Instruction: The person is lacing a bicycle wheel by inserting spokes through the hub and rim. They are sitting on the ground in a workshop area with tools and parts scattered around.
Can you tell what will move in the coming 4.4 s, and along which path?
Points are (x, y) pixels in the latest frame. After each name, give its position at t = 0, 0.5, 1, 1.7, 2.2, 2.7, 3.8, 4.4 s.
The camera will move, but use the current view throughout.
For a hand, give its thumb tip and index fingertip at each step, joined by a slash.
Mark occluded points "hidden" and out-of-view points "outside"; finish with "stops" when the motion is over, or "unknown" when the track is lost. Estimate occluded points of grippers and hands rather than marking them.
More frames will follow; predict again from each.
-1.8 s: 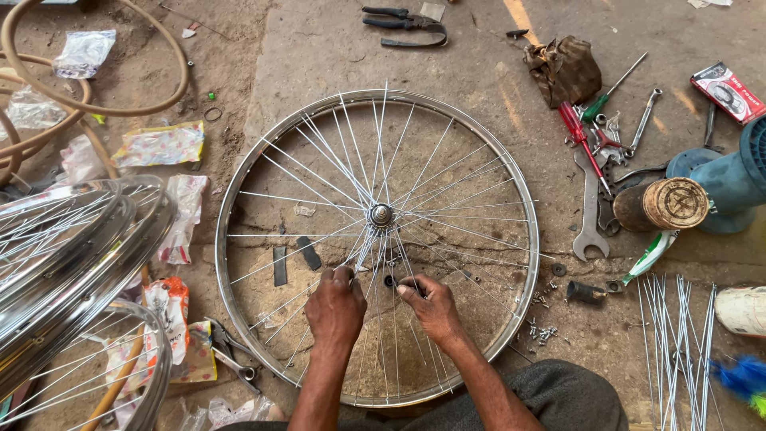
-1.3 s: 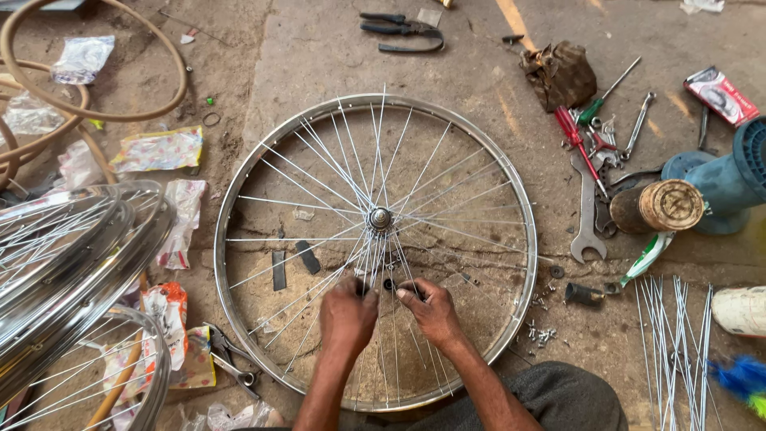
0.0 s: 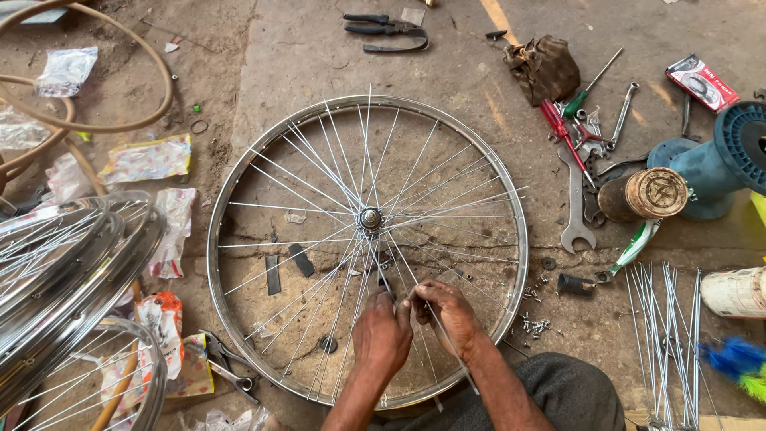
silver spoked bicycle wheel: (370, 236) (370, 236) (370, 236) (370, 236) (370, 236) (373, 241) (355, 223) (355, 224)
left hand: (402, 306)/(392, 308) (373, 281)/(372, 271) (392, 283)/(388, 278) (382, 275)/(379, 273) (406, 293)/(403, 286) (432, 358)/(416, 360) (427, 343)/(414, 342) (432, 329)/(426, 333)
right hand: (421, 291)/(417, 300) (391, 302)/(395, 299) (400, 296)/(410, 307) (411, 289)/(401, 295) (407, 317)/(417, 319) (413, 337)/(419, 336) (433, 301)/(437, 298) (509, 340)/(499, 333)

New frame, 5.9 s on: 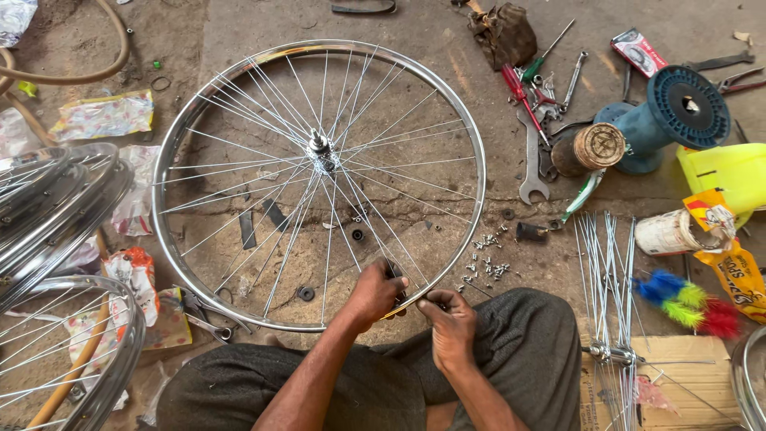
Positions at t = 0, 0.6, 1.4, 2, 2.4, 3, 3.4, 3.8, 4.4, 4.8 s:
left hand: (406, 278)/(400, 281) (406, 278)/(399, 284) (410, 277)/(401, 282) (408, 277)/(401, 283) (390, 263)/(379, 257) (386, 275)/(391, 250) (404, 258)/(404, 261) (401, 261)/(398, 260) (414, 285)/(405, 295) (414, 279)/(392, 294)
right hand: (422, 305)/(429, 297) (408, 307)/(415, 304) (410, 304)/(419, 306) (408, 302)/(421, 299) (406, 300)/(417, 298) (399, 303)/(411, 301) (398, 309)/(408, 306) (408, 301)/(420, 298) stops

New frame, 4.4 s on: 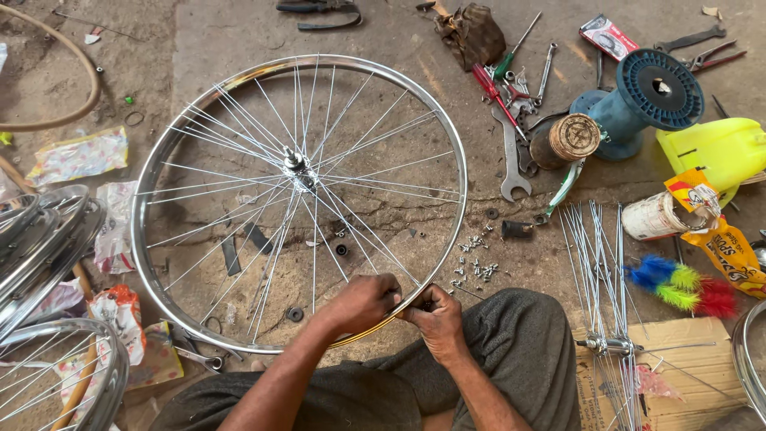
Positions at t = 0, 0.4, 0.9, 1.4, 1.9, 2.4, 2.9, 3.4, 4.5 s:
left hand: (400, 295)/(394, 306) (401, 289)/(381, 306) (401, 292)/(384, 306) (403, 299)/(400, 308) (395, 298)/(388, 309) (394, 299)/(387, 315) (362, 294)/(365, 271) (390, 274)/(397, 265) (402, 282)/(395, 296)
right hand: (399, 307)/(410, 305) (401, 309)/(411, 304) (400, 308)/(410, 305) (402, 310)/(412, 305) (400, 314)/(409, 308) (401, 320)/(411, 314) (394, 321)/(403, 320) (385, 331)/(389, 324) (429, 302)/(424, 293)

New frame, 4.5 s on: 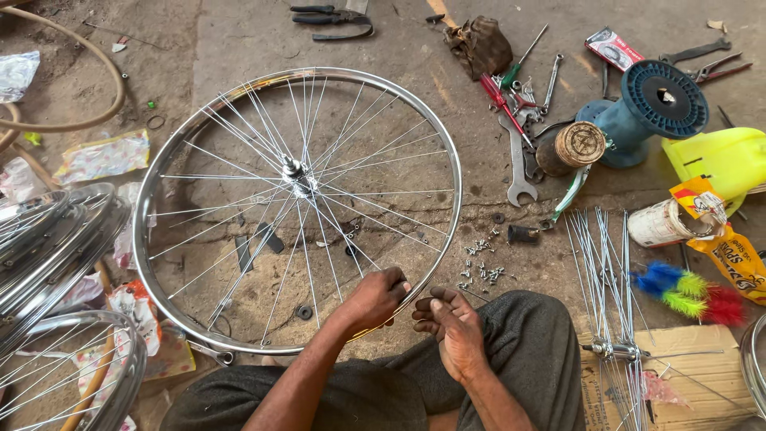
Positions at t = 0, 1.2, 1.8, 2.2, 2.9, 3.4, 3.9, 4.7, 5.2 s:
left hand: (408, 283)/(401, 297) (416, 295)/(410, 304) (408, 304)/(407, 312) (411, 297)/(411, 303) (407, 286)/(396, 303) (406, 286)/(404, 298) (404, 292)/(405, 305) (406, 290)/(406, 303) (406, 287)/(399, 301)
right hand: (435, 304)/(430, 295) (432, 320)/(437, 315) (422, 320)/(428, 314) (415, 311)/(424, 304) (411, 305)/(415, 300) (411, 307)/(416, 305) (411, 311)/(415, 304) (411, 308)/(414, 306) (413, 305)/(416, 300)

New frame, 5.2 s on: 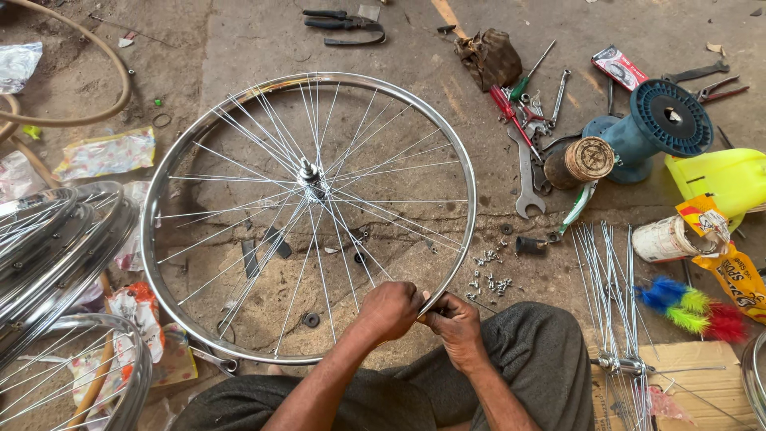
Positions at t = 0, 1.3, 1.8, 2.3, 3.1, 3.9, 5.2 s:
silver spoked bicycle wheel: (311, 199) (313, 200) (312, 200) (310, 203) (309, 202) (308, 203) (321, 213)
left hand: (415, 296)/(406, 310) (414, 300)/(409, 309) (405, 293)/(404, 304) (363, 324)/(364, 336) (361, 211)/(344, 203) (372, 253)/(376, 263) (421, 310)/(416, 313)
right hand: (421, 315)/(424, 309) (414, 317)/(417, 312) (413, 321)/(417, 316) (472, 278)/(469, 270) (446, 276)/(449, 277) (443, 282)/(446, 281) (442, 342)/(448, 334)

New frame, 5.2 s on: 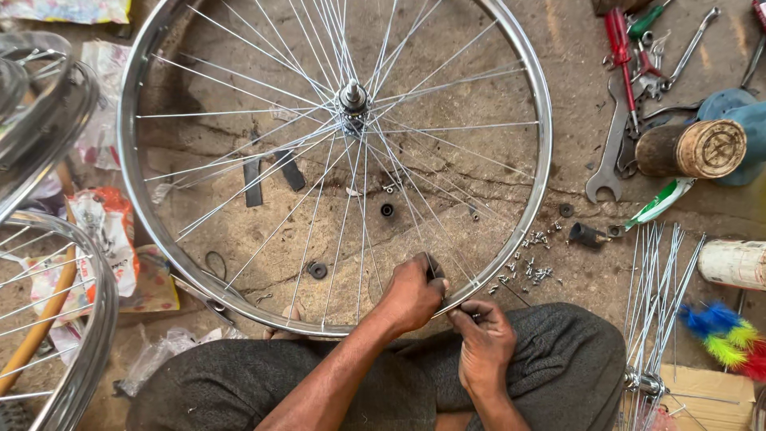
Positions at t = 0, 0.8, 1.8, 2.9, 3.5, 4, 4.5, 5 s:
silver spoked bicycle wheel: (346, 134) (339, 122) (339, 119) (338, 122) (339, 121) (338, 121) (338, 128) (342, 128)
left hand: (445, 281)/(436, 281) (447, 268)/(436, 269) (442, 260)/(433, 252) (446, 269)/(436, 269) (436, 270)/(432, 279) (429, 254)/(432, 250) (402, 281)/(398, 297) (369, 295)/(348, 305)
right hand: (455, 314)/(465, 308) (443, 295)/(452, 294) (445, 287)/(452, 281) (437, 283)/(441, 280) (497, 281)/(500, 271) (491, 282)/(487, 268) (488, 266)/(487, 255) (496, 258)/(492, 247)

